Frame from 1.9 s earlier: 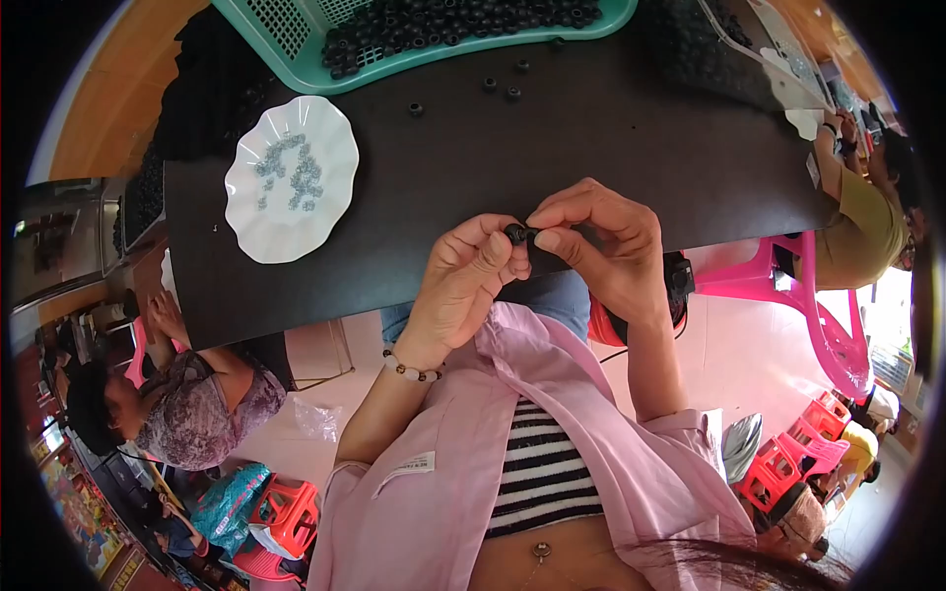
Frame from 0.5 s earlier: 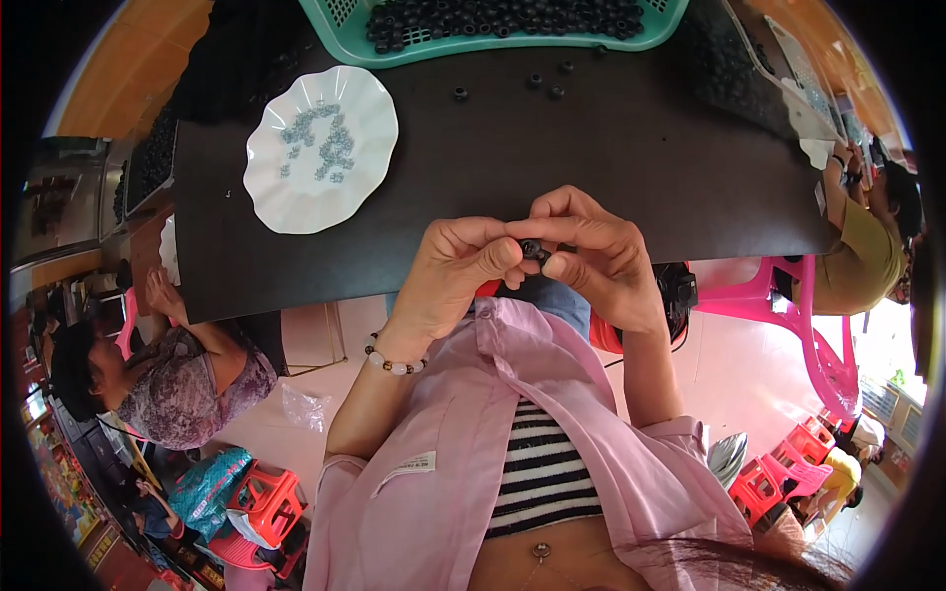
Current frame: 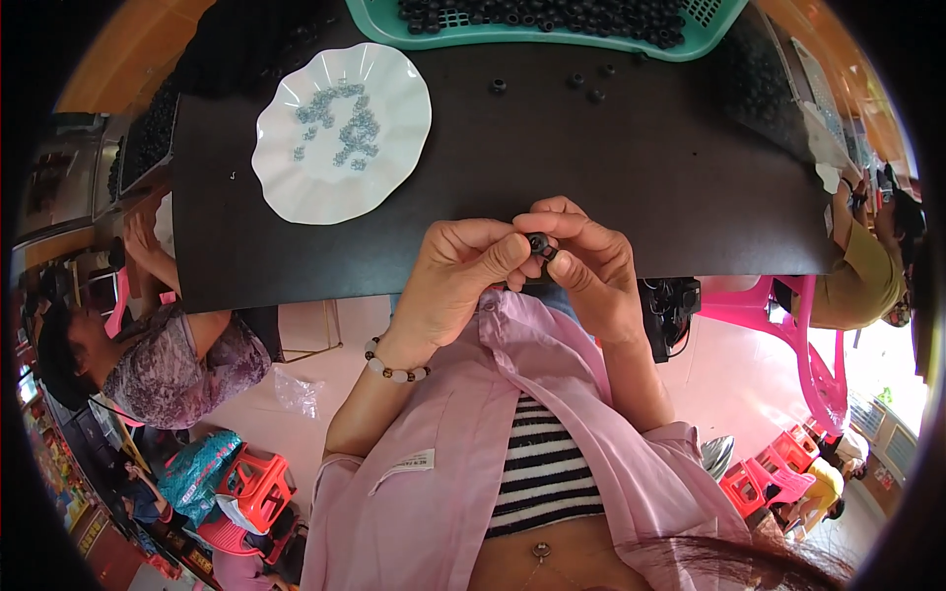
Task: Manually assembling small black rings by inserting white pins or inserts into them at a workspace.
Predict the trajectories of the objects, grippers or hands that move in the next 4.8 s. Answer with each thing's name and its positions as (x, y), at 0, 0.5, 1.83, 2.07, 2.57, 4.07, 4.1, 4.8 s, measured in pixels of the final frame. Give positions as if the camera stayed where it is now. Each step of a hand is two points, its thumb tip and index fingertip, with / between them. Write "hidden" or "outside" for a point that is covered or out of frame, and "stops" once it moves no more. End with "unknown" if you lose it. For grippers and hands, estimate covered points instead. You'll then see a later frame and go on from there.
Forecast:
black ring: (540, 244) (517, 243) (516, 222) (528, 224) (536, 214) (823, 74) (821, 75) hidden
left hand: (520, 239)/(538, 246) (497, 240)/(518, 240) (497, 227)/(518, 232) (510, 225)/(529, 230) (516, 224)/(537, 231) (470, 219)/(484, 218) (475, 218)/(489, 217) (472, 225)/(484, 223)
right hand: (555, 263)/(524, 224) (525, 264)/(492, 229) (534, 241)/(490, 202) (544, 241)/(502, 198) (540, 228)/(519, 202) (813, 74)/(818, 56) (817, 73)/(823, 58) (670, 6)/outside

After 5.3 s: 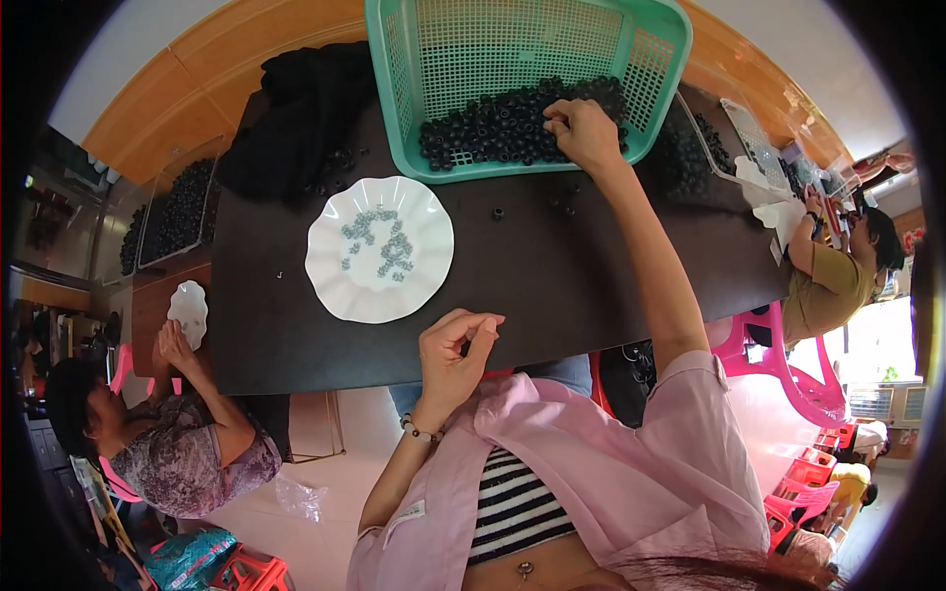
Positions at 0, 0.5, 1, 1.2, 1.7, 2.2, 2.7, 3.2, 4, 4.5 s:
black ring: hidden (549, 180) (519, 284) (516, 299) (508, 310) (501, 308) (490, 313) (455, 308) stops
left hand: (491, 322)/(498, 318) (481, 310)/(495, 307) (491, 288)/(511, 291) (494, 297)/(508, 294) (490, 308)/(508, 309) (484, 309)/(505, 307) (479, 315)/(498, 318) (437, 307)/(462, 319) (443, 307)/(468, 326) (444, 304)/(468, 322)
right hand: (553, 122)/(552, 110) (554, 186)/(544, 175) (523, 293)/(522, 276) (525, 307)/(526, 288) (521, 317)/(523, 295) (513, 326)/(506, 292) (504, 319)/(498, 300) (495, 181)/(485, 170) (469, 132)/(460, 127) (475, 138)/(465, 136)

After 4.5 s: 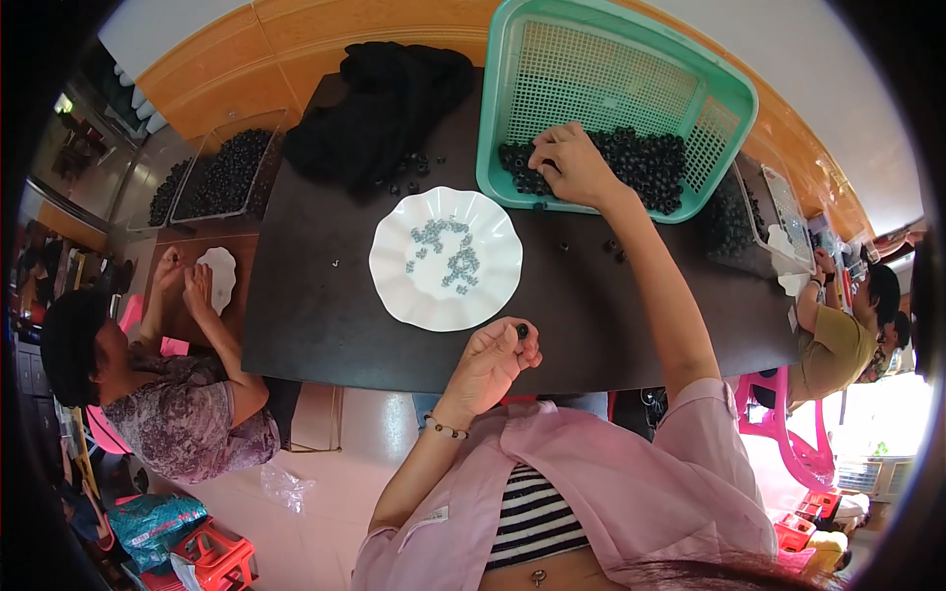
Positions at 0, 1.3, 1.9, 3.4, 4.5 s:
black ring: (522, 329) (519, 327) (520, 326) (529, 342) (523, 352)
left hand: (508, 323)/(524, 344) (506, 325)/(521, 341) (506, 322)/(523, 339) (511, 337)/(536, 347) (511, 353)/(531, 351)
right hand: (547, 170)/(539, 166) (542, 177)/(546, 171) (560, 226)/(560, 216) (441, 250)/(437, 245) (443, 255)/(437, 248)

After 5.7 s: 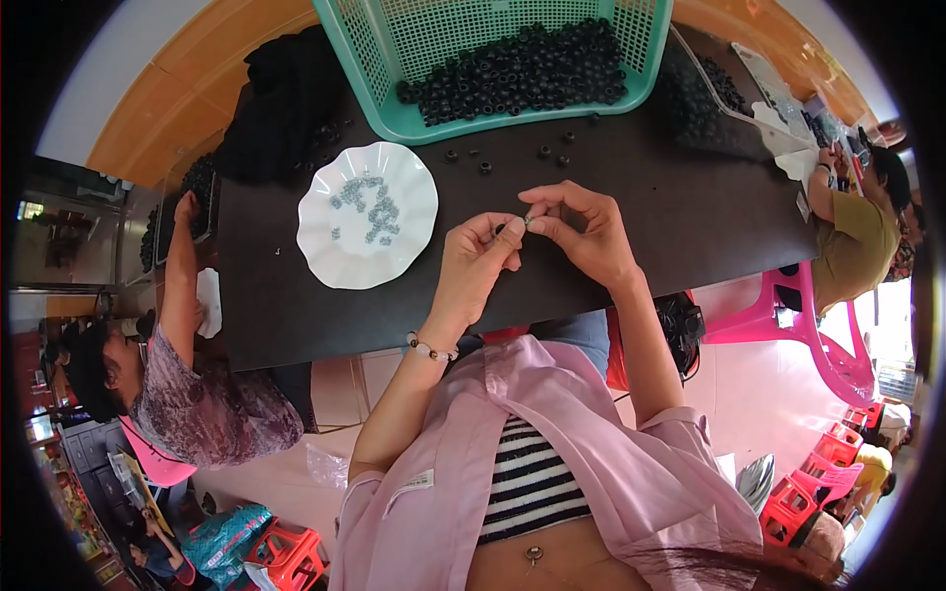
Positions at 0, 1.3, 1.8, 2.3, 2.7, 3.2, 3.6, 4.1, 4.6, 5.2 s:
black ring: (500, 230) hidden hidden hidden (480, 229) (476, 222) (481, 223) (487, 226) (493, 228) (488, 233)
small translucent insert: (526, 220) (507, 216) (509, 220) (508, 222) (507, 219) (502, 209) (508, 211) (515, 214) (514, 219) (509, 220)
left hand: (521, 223)/(524, 227) (499, 229)/(495, 215) (502, 229)/(499, 216) (503, 228)/(500, 222) (508, 223)/(498, 224) (499, 215)/(490, 217) (505, 228)/(496, 229) (504, 214)/(516, 224) (517, 223)/(505, 222) (511, 226)/(510, 232)
right hand: (535, 225)/(527, 199) (510, 203)/(515, 222) (516, 219)/(512, 218) (520, 221)/(513, 214) (524, 220)/(516, 216) (512, 208)/(505, 207) (514, 215)/(509, 212) (524, 208)/(516, 209) (523, 212)/(525, 212) (522, 215)/(527, 218)

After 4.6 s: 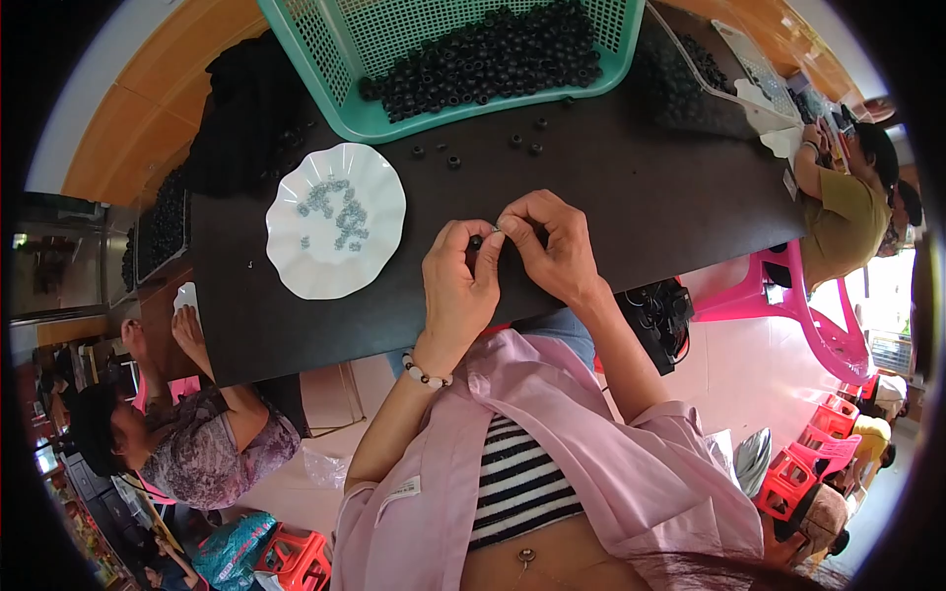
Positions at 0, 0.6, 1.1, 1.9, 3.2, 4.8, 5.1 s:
black ring: (476, 241) (471, 244) (464, 240) (460, 238) stops
left hand: (501, 234)/(488, 232) (494, 234)/(494, 240) (484, 231)/(482, 232) (481, 233)/(474, 225) (478, 236)/(479, 231) (472, 230)/(479, 232) (477, 225)/(483, 227)
right hand: (507, 220)/(509, 220) (506, 223)/(511, 226) (496, 219)/(502, 224) (492, 215)/(491, 227) (495, 229)/(488, 224) stops

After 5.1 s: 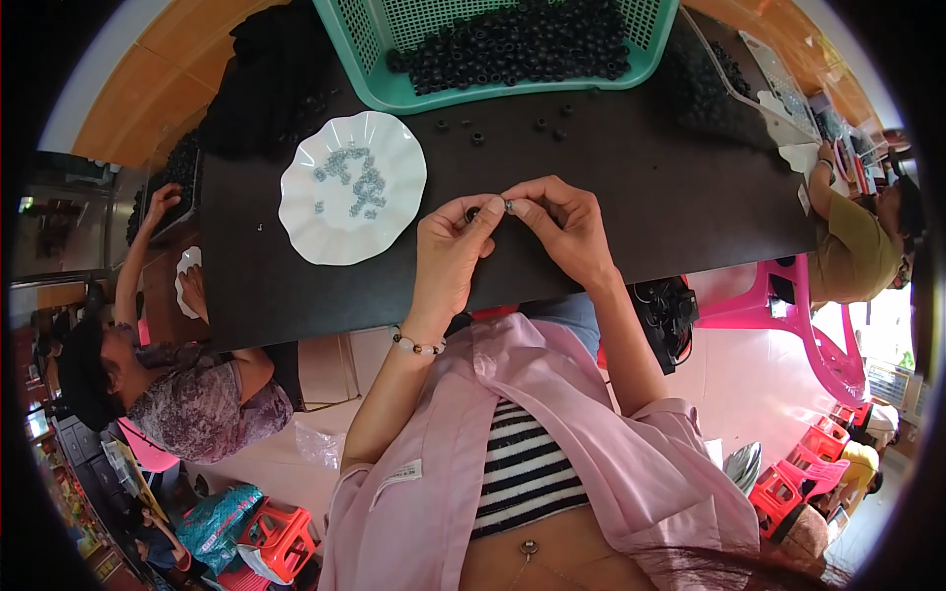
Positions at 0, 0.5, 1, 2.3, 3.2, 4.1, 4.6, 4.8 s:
left hand: (497, 201)/(503, 204) (504, 209)/(505, 207) (493, 209)/(495, 203) (493, 215)/(485, 205) (500, 219)/(489, 213) (502, 216)/(488, 204) (500, 210)/(494, 202) (508, 202)/(505, 198)

